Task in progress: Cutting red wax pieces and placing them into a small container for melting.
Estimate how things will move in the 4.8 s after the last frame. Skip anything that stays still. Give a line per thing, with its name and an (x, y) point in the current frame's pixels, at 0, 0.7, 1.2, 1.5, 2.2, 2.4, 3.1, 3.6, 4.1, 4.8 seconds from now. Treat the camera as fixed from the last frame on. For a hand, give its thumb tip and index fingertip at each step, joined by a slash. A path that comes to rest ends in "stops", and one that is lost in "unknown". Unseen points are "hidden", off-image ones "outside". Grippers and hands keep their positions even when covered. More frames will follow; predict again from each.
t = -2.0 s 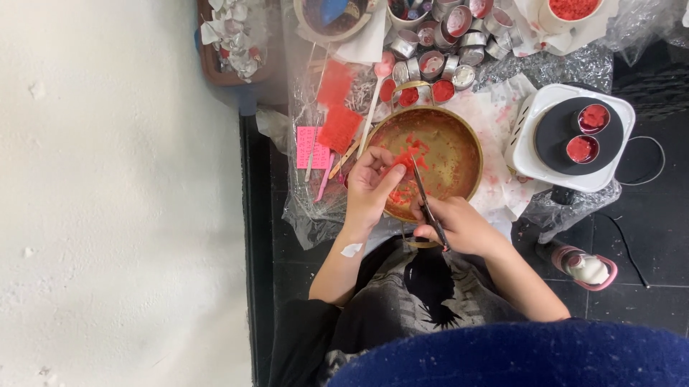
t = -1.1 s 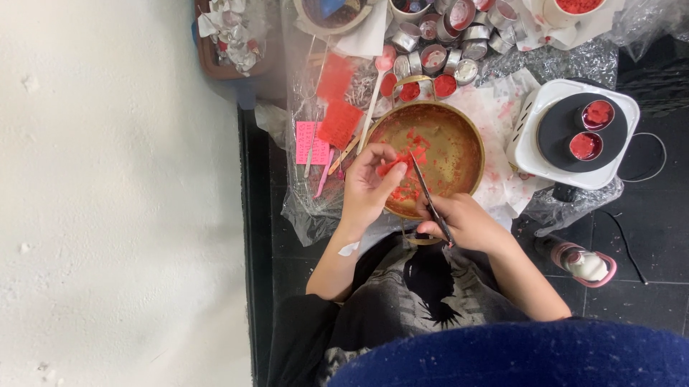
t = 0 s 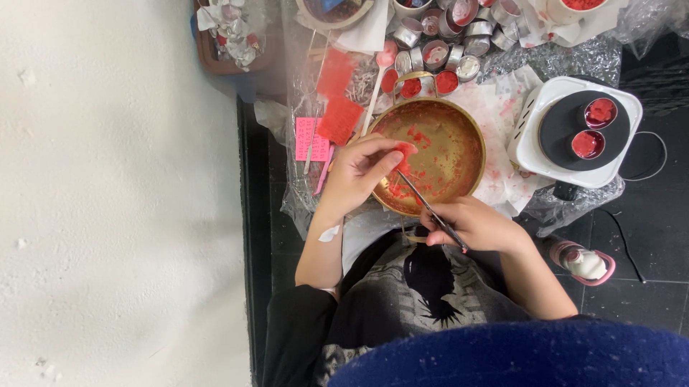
red wax strip: (405, 153) (416, 163) (415, 151) (420, 152) (421, 151) (420, 151) (422, 147) (423, 148) (412, 151) (402, 161)
left hand: (399, 157)/(408, 147) (407, 169)/(420, 156) (389, 153)/(386, 119) (399, 166)/(398, 150) (408, 166)/(400, 147) (402, 163)/(395, 145) (404, 161)/(396, 144) (403, 164)/(403, 150) (397, 166)/(404, 153) (388, 146)/(389, 134)

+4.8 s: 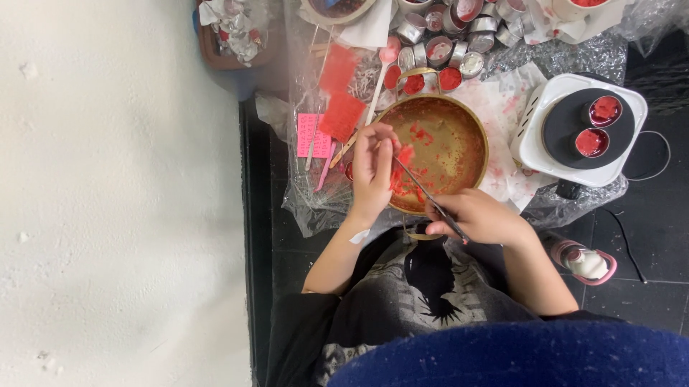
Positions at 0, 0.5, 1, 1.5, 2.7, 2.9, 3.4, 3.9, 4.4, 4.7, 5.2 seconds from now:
dark-handled scissors: (432, 200) (441, 158) (419, 151) (417, 153) (438, 196) (436, 200) (428, 206) (426, 205) (617, 218) (603, 206) (613, 231)
jagged red wax piece: hidden hidden hidden hidden (410, 158) (411, 157) (410, 150) (403, 142) (409, 149) (419, 151) (417, 149)
left hand: (389, 144)/(390, 131) (389, 150)/(389, 138) (354, 171)/(353, 165) (388, 165)/(389, 159) (403, 166)/(398, 157) (405, 164)/(398, 158) (405, 163)/(396, 157) (399, 157)/(388, 162) (408, 161)/(393, 166) (418, 164)/(404, 166) (415, 163)/(401, 167)
right hand: (426, 230)/(438, 222) (418, 174)/(420, 169) (430, 173)/(431, 153) (430, 173)/(426, 155) (423, 229)/(418, 198) (422, 236)/(419, 210) (417, 235)/(422, 221) (413, 235)/(421, 223) (559, 197)/(576, 205) (563, 186)/(582, 195) (573, 204)/(591, 216)

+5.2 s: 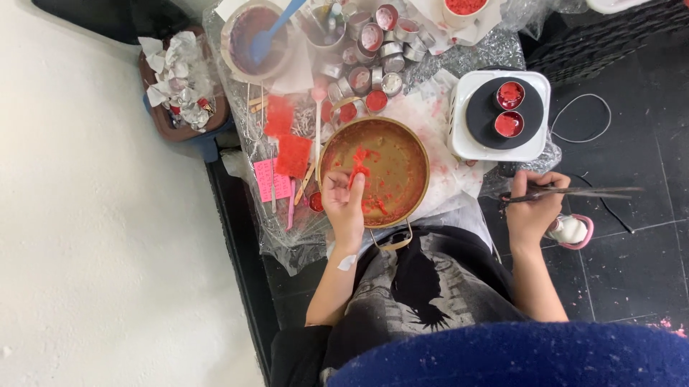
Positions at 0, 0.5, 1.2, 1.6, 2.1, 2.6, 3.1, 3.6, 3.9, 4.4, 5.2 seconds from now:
dark-handled scissors: (560, 191) (530, 202) (396, 217) (388, 218) (390, 216) (391, 218) (392, 218) (392, 220) (394, 222) (402, 227) (410, 226)
jagged red wax piece: (360, 164) (355, 166) (360, 170) (356, 168) (354, 171) (359, 175) (357, 177) (364, 180) (362, 180) (362, 188) (359, 194)
left hand: (361, 177)/(350, 184) (358, 178)/(346, 185) (356, 182)/(348, 179) (353, 179)/(344, 176) (352, 182)/(343, 175) (358, 184)/(353, 173) (356, 186)/(353, 175) (360, 189)/(358, 178) (359, 192)/(356, 179) (360, 197)/(360, 186) (360, 202)/(364, 195)
right hand: (519, 175)/(537, 182) (484, 174)/(523, 179) (388, 239)/(396, 234) (379, 242)/(391, 236) (384, 243)/(398, 235) (386, 247)/(397, 239) (387, 248)/(400, 239) (387, 254)/(397, 240) (390, 253)/(402, 242) (405, 260)/(415, 248) (412, 258)/(422, 246)

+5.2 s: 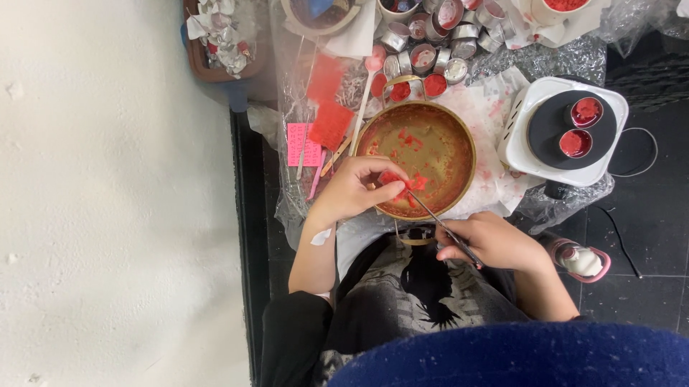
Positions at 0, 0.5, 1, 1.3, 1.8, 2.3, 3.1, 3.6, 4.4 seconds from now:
jagged red wax piece: (402, 182) (416, 176) (410, 177) (399, 178) (403, 172) (408, 175) stops
left hand: (400, 190)/(406, 184) (406, 184)/(414, 174) (406, 186)/(413, 174) (395, 181)/(400, 175) (401, 177)/(408, 163) (391, 180)/(394, 167) (403, 186)/(402, 174) (400, 183)/(399, 170) (393, 175)/(397, 173)
right hand: (439, 258)/(450, 248) (429, 260)/(437, 246) (430, 254)/(439, 243) (432, 260)/(445, 247) (430, 255)/(443, 243) stops

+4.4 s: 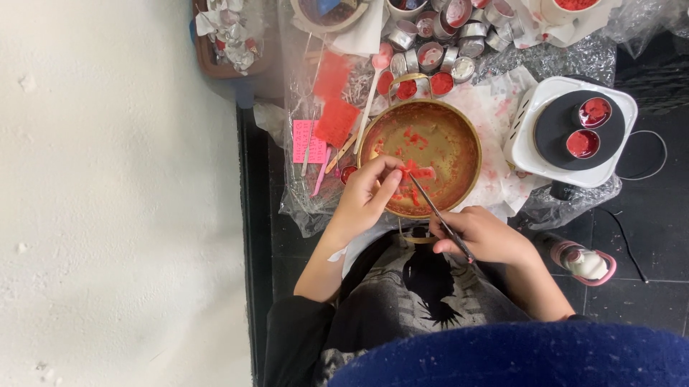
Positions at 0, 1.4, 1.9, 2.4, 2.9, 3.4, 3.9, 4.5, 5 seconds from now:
dark-handled scissors: (440, 217) (446, 224) (445, 222) (445, 213) (446, 212) (460, 205) (456, 199) (477, 166) (443, 211)
jagged red wax piece: (416, 172) (409, 189) (407, 179) hidden hidden hidden hidden hidden hidden
small red wax piece: hidden hidden hidden hidden hidden (418, 178) (408, 164) (432, 179) (409, 159)
left hand: (398, 172)/(403, 170) (398, 188)/(393, 181) (405, 188)/(403, 174) (385, 178)/(382, 166) (352, 181)/(350, 168) (419, 187)/(422, 170) (408, 170)/(404, 161) (422, 187)/(425, 169) (397, 170)/(396, 162)
right hand: (434, 250)/(445, 239) (443, 254)/(456, 246) (441, 253)/(454, 244) (438, 244)/(451, 236) (439, 241)/(452, 234) (445, 231)/(460, 226) (443, 226)/(433, 213) (443, 186)/(449, 187) (431, 234)/(430, 221)

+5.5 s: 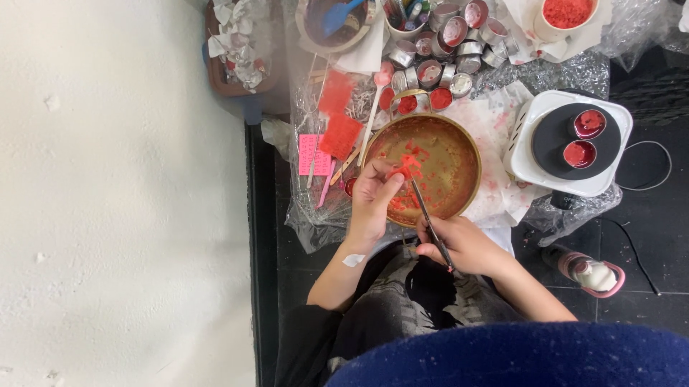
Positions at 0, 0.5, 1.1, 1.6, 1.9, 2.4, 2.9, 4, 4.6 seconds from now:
dark-handled scissors: (428, 223) (428, 221) (429, 219) (433, 222) (435, 223) (435, 231) (437, 235) (438, 218) (436, 219)
small red wax piece: (408, 168) (410, 168) (415, 171) (408, 173) (407, 178) (398, 192) (408, 199) (417, 175) (412, 174)
left hand: (399, 178)/(395, 174) (401, 180)/(396, 176) (407, 182)/(405, 169) (397, 177)/(400, 169) (397, 180)/(402, 173) (392, 194)/(395, 188) (403, 198)/(404, 195) (409, 184)/(403, 172) (398, 182)/(395, 171)
right hand: (416, 251)/(429, 240) (416, 248)/(428, 241) (419, 248)/(432, 241) (422, 250)/(436, 243) (430, 255)/(440, 247) (435, 265)/(449, 254) (436, 266)/(454, 256) (427, 245)/(442, 234) (429, 249)/(442, 239)

